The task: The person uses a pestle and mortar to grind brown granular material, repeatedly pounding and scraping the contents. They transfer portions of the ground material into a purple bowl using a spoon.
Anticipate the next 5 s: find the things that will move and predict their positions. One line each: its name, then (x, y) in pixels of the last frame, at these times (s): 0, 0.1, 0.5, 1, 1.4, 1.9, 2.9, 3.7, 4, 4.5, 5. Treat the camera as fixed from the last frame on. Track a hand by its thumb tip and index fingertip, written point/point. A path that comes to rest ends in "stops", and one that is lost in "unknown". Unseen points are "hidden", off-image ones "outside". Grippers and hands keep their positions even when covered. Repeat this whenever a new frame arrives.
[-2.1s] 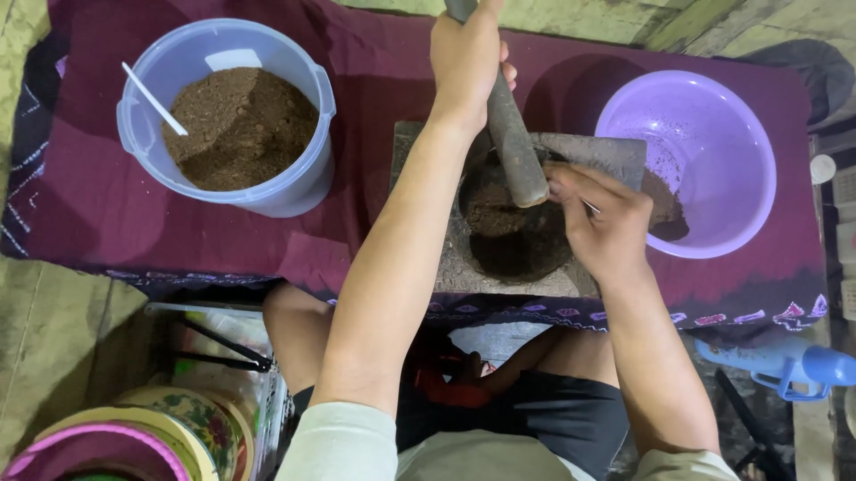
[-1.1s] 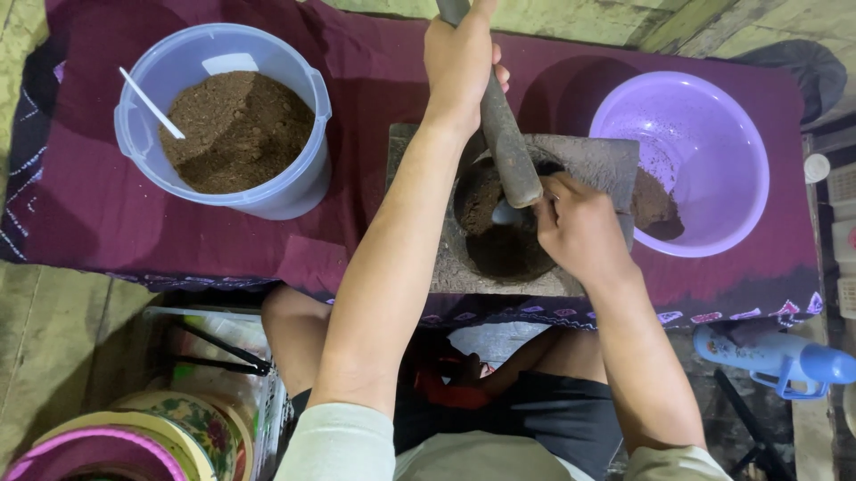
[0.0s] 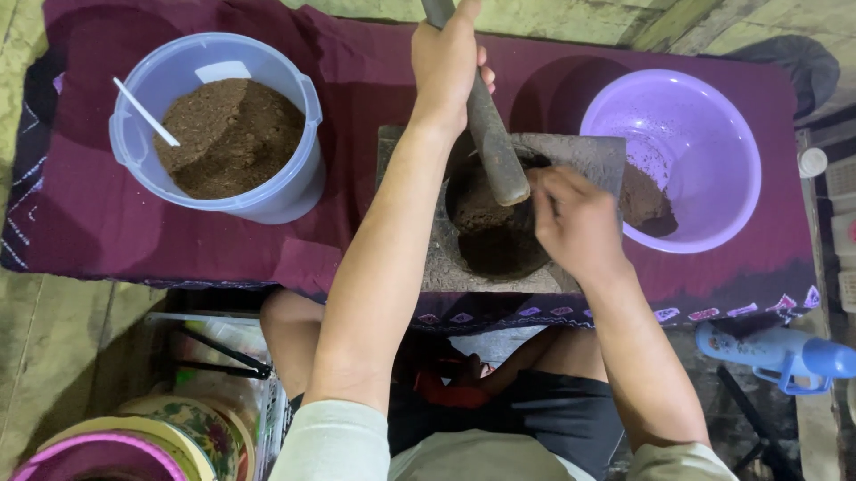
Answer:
metal spoon: (532, 192) (530, 199) (534, 190) (548, 189) (526, 211) (534, 191) (530, 196) (533, 196) (538, 190) (527, 199) (506, 212)
right hand: (542, 186)/(538, 198) (526, 195)/(522, 192) (536, 186)/(521, 182) (544, 178)/(532, 174) (542, 197)/(529, 198) (549, 177)/(538, 172) (537, 195)/(517, 186) (533, 184)/(523, 186) (538, 175)/(526, 171) (535, 189)/(525, 184) (514, 207)/(511, 207)

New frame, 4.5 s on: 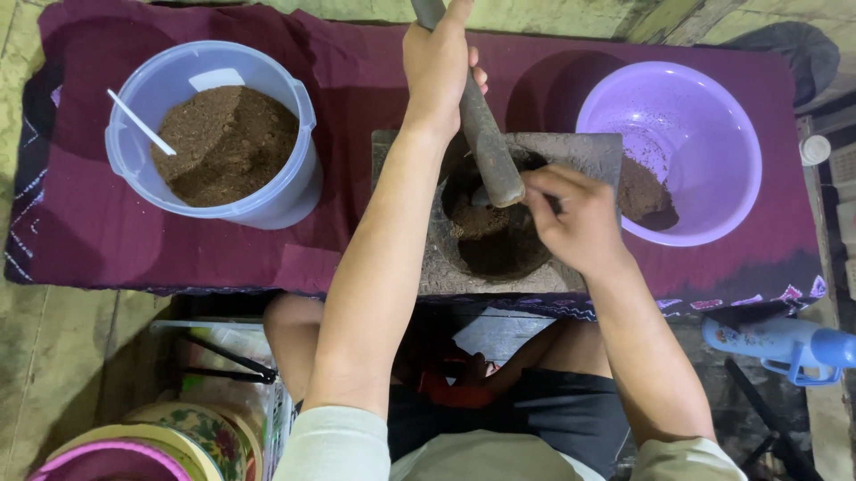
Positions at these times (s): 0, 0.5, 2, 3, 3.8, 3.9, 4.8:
dark gray pestle: (472, 106) (471, 105) (472, 104) (467, 93) (468, 84) (469, 83) (519, 149)
metal spoon: (523, 196) (502, 210) (525, 204) (551, 191) (618, 256) (615, 250) hidden
left hand: outside/(466, 28) outside/(474, 24) (466, 9)/(459, 36) (477, 3)/(471, 27) outside/(473, 6) outside/(475, 7) (575, 91)/(540, 96)
right hand: (530, 187)/(520, 182) (510, 205)/(507, 205) (522, 197)/(522, 202) (552, 175)/(546, 176) (635, 268)/(631, 258) (628, 262)/(633, 247) (550, 178)/(576, 127)

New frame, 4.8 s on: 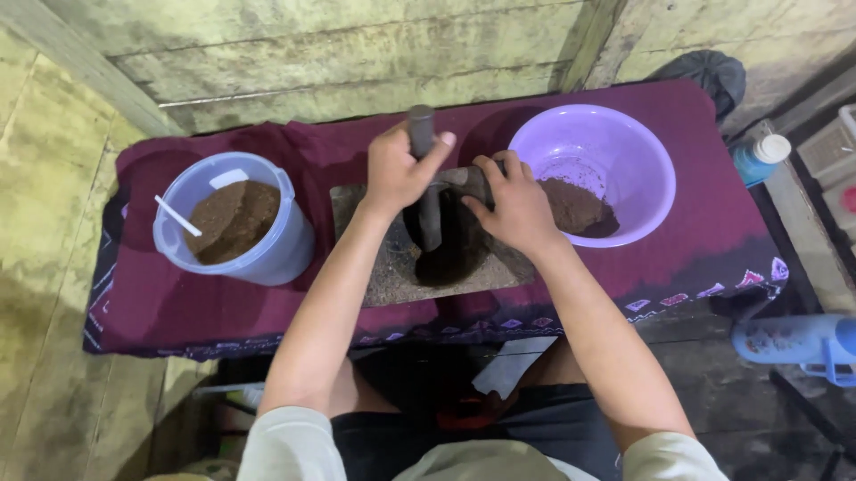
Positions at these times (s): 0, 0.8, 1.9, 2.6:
dark gray pestle: (427, 184) (424, 214) (445, 208) (437, 223)
left hand: (452, 139)/(434, 147) (446, 147)/(439, 187) (455, 167)/(459, 200) (445, 194)/(435, 229)
right hand: (467, 204)/(477, 163) (465, 214)/(478, 187) (460, 207)/(486, 183) (460, 203)/(487, 179)

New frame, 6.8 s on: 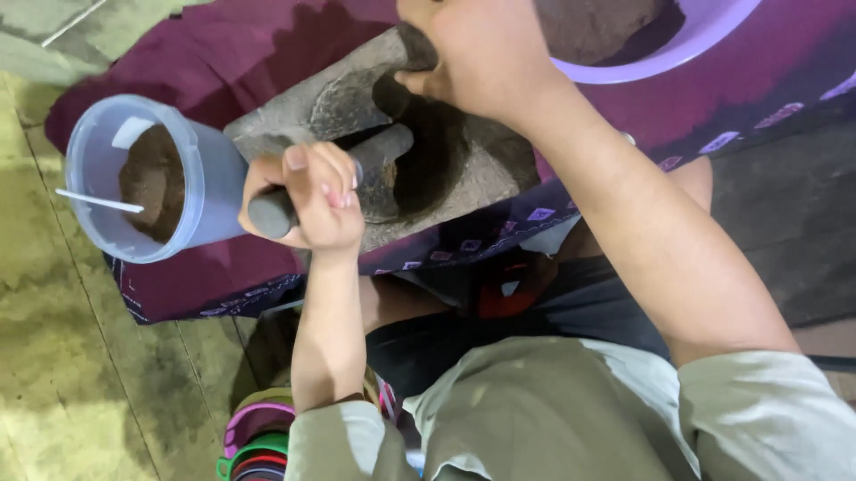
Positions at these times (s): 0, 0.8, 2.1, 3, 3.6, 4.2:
dark gray pestle: (337, 175) (348, 162) (305, 123) (252, 132) (309, 167) (337, 209)
left hand: (300, 146)/(318, 187) (311, 128)/(326, 180) (285, 39)/(304, 102) (336, 121)/(287, 87) (325, 103)/(273, 96) (323, 103)/(275, 103)
right hand: (403, 74)/(436, 33) (401, 74)/(423, 11) (402, 70)/(422, 21) (162, 66)/(189, 64) (320, 165)/(340, 156) (454, 294)/(374, 229)

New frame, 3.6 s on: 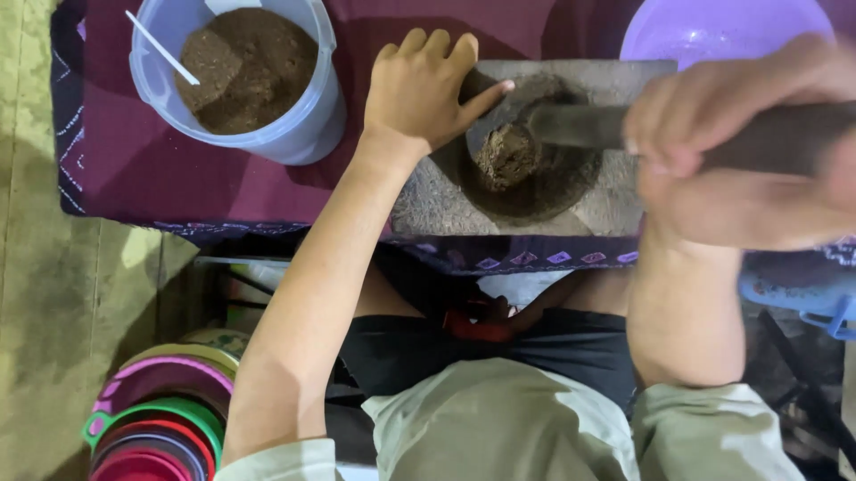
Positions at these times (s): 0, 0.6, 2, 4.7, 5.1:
dark gray pestle: (682, 134) (650, 178) (551, 160) (627, 205) (560, 169)
right hand: (815, 135)/(686, 137) (825, 274)/(705, 205) (619, 166)/(559, 168) (635, 176)/(648, 199) (643, 180)/(576, 183)

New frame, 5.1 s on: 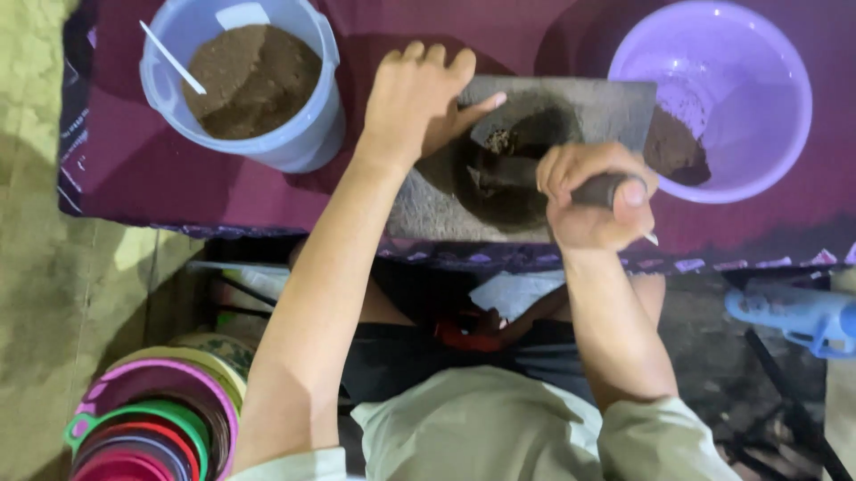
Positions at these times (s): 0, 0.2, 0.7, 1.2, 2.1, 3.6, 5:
dark gray pestle: (551, 179) (606, 199) (565, 168) (544, 174) (608, 201) (550, 180) (582, 182)
right hand: (626, 189)/(565, 193) (730, 240)/(640, 227) (664, 166)/(595, 173) (606, 194)/(556, 191) (734, 240)/(624, 218) (616, 176)/(554, 179) (695, 186)/(638, 192)

